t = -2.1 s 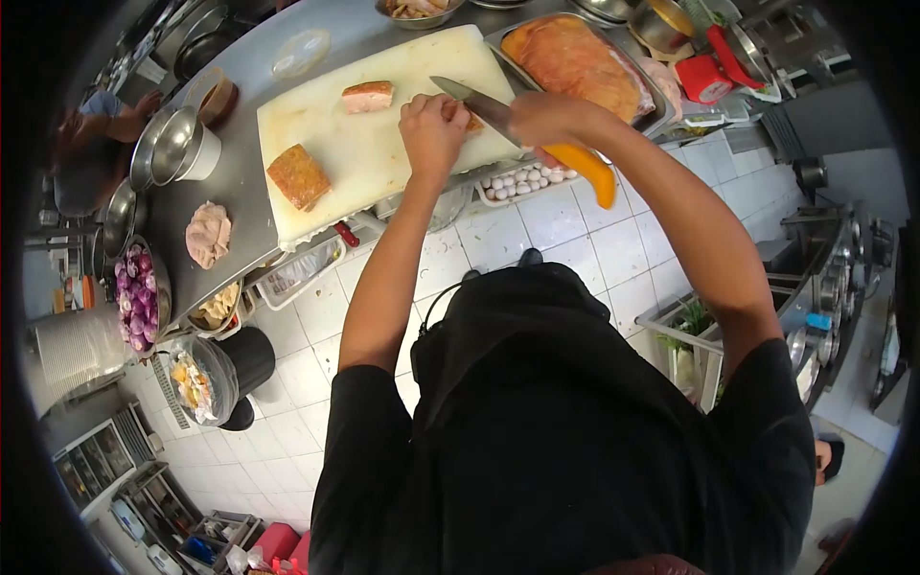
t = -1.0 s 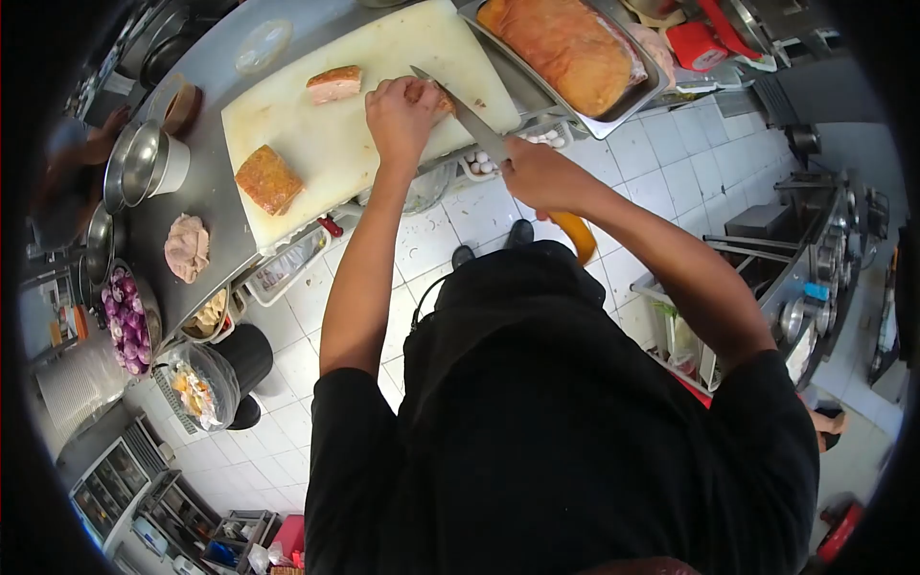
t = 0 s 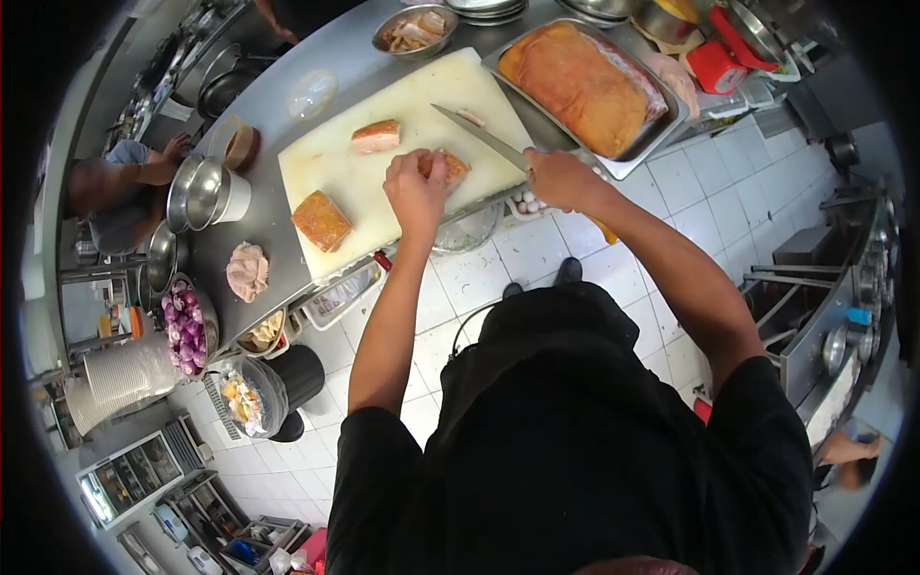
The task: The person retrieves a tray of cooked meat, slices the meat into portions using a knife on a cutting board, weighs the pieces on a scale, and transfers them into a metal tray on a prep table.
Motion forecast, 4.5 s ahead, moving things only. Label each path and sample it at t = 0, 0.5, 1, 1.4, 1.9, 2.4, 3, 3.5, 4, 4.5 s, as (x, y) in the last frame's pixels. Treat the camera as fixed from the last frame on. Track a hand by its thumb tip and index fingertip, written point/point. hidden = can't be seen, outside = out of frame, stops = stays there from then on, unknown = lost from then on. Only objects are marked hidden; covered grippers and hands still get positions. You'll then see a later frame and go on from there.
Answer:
long knife with yellow handle: (520, 160) (588, 166) (589, 193) (571, 197) (532, 215) (486, 204) (437, 242) (419, 257) (361, 338) (437, 518)
pork belly block with reddish skin: (446, 168) (441, 174) (441, 174) (441, 174) (383, 178) (378, 187) (317, 229) (320, 220) (298, 270) (358, 487)
pork belly block with golden skin: (322, 220) (322, 220) (322, 220) (322, 220) (322, 220) (322, 220) (322, 220) (331, 208) (287, 275) (362, 519)
small pork belly chunk: (377, 137) (377, 137) (351, 148) (311, 162) (325, 168) stops
left hand: (439, 150)/(427, 149) (476, 122)/(488, 105) (380, 133)/(379, 130) (370, 142)/(356, 118) (401, 189)/(365, 173) (381, 203)/(350, 186) (322, 233)/(286, 236) (330, 215)/(297, 243) (286, 292)/(291, 273) (371, 521)/(348, 489)
right hand: (539, 174)/(536, 170) (599, 183)/(599, 186) (606, 215)/(609, 223) (592, 220)/(596, 227) (558, 232)/(565, 236) (512, 210)/(519, 207) (465, 241)/(475, 239) (444, 251)/(446, 242) (425, 315)/(421, 297) (482, 458)/(485, 441)

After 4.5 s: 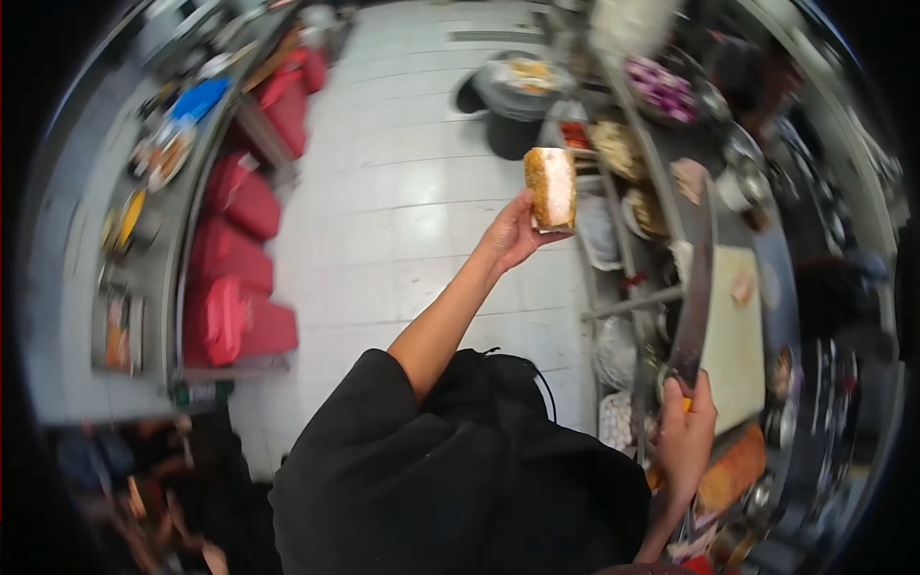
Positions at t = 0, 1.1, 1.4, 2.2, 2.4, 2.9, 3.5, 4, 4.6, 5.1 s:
long knife with yellow handle: (689, 342) (164, 282) (136, 270) (124, 262) (122, 261) (116, 256) stops
pork belly block with reddish skin: (538, 188) (123, 377) (121, 389) (130, 418) (131, 422) (103, 395) (96, 382) (104, 368) (120, 327) (119, 324)
pork belly block with golden skin: (553, 188) (114, 366) (113, 376) (120, 403) (121, 406) (101, 380) (92, 367) (99, 355) (120, 308) (117, 307)
small browned pork piece: hidden (114, 314) (114, 314) (127, 319) (129, 320) (129, 326) (129, 334) stops
left hand: (528, 188)/(551, 180) (114, 381)/(118, 367) (109, 392)/(114, 379) (114, 414)/(121, 409) (114, 416)/(124, 413) (94, 385)/(102, 380) (86, 374)/(93, 370) (93, 362)/(101, 359) (119, 315)/(111, 334) (121, 320)/(107, 317)
right hand: (670, 381)/(671, 384) (204, 281)/(209, 275) (162, 269)/(162, 260) (130, 322)/(129, 320) (131, 323)/(129, 321) (109, 330)/(108, 327) (132, 346)/(133, 346) (97, 311)/(99, 305) (92, 252)/(97, 245) (103, 258)/(107, 251)

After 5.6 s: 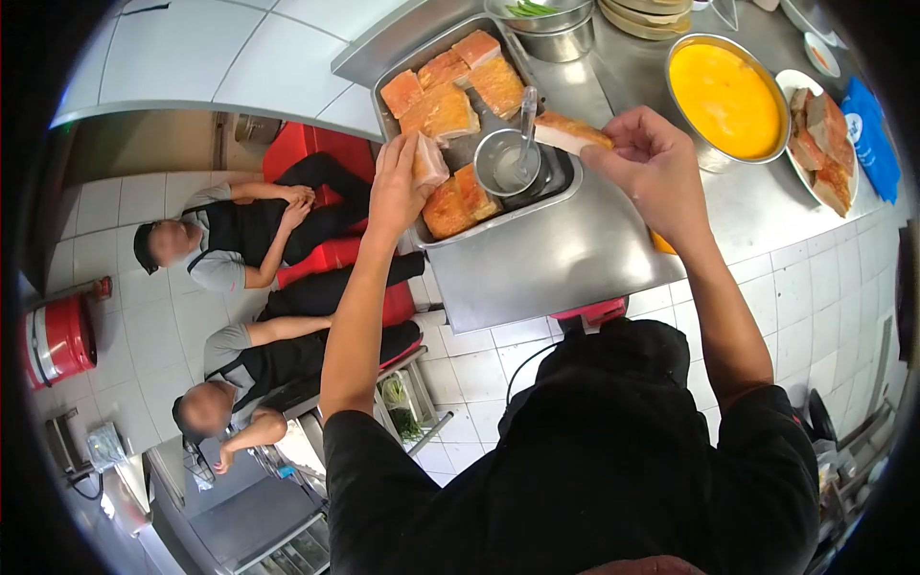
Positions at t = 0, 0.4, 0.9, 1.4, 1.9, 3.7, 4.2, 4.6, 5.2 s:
thin pork belly slice: (572, 134) (596, 166) (545, 197) (405, 108) hidden hidden hidden hidden hidden
left hand: (430, 181)/(417, 130) (482, 200)/(471, 150) (519, 199)/(509, 183) (387, 107)/(388, 108) (468, 110)/(452, 97) (756, 354)/(787, 283) outside outside outside
right hand: (592, 149)/(609, 136) (612, 181)/(629, 171) (561, 211)/(573, 190) (629, 231)/(635, 210) (681, 248)/(682, 237) (589, 532)/(588, 523) (545, 564)/(546, 561) (526, 562)/(524, 559) outside

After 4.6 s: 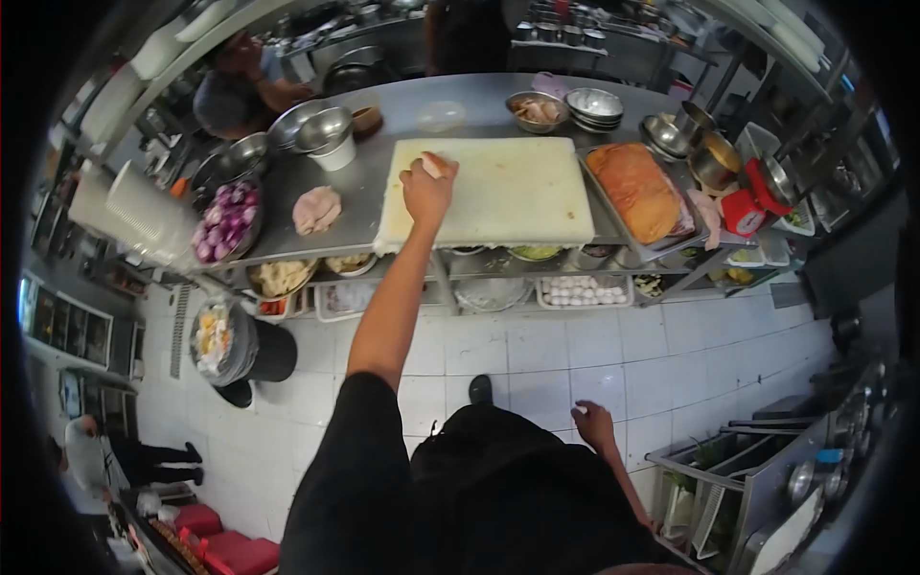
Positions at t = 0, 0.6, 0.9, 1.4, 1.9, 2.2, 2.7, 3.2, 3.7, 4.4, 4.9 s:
small pork belly chunk: (436, 165) (413, 188) (375, 274) (355, 412) (357, 520) outside outside hidden hidden hidden hidden
small pale meat trimming: hidden (441, 159) (439, 156) (519, 109) hidden hidden hidden hidden hidden hidden hidden
left hand: (456, 164)/(418, 160) (407, 172)/(401, 170) (359, 261)/(358, 251) (335, 405)/(337, 397) (348, 537)/(336, 532) outside outside outside (311, 514)/(303, 509) (294, 227)/(292, 221) (310, 213)/(309, 205)
right hand: (572, 407)/(577, 398) (536, 286)/(540, 280) (434, 159)/(447, 152) (521, 92)/(520, 93) (446, 325)/(456, 330) (445, 411)/(450, 406) (397, 519)/(400, 512) (384, 513)/(400, 508) (482, 395)/(486, 388) (331, 243)/(334, 240) (314, 218)/(315, 219)

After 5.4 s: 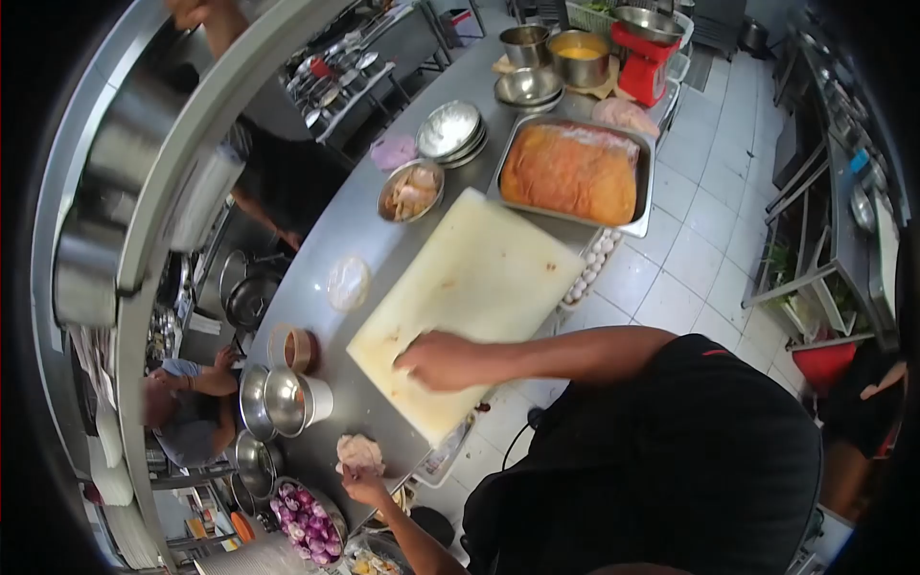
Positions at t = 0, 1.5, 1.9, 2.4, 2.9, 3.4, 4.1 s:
left hand: (362, 464)/(343, 459) (437, 433)/(420, 434) (484, 423)/(465, 425) (542, 501)/(525, 508) outside (767, 526)/(772, 523) (777, 523)/(777, 520)
right hand: (416, 371)/(402, 365) (648, 118)/(653, 115) (645, 164)/(649, 143) (566, 146)/(550, 127) (493, 496)/(474, 499) outside unknown

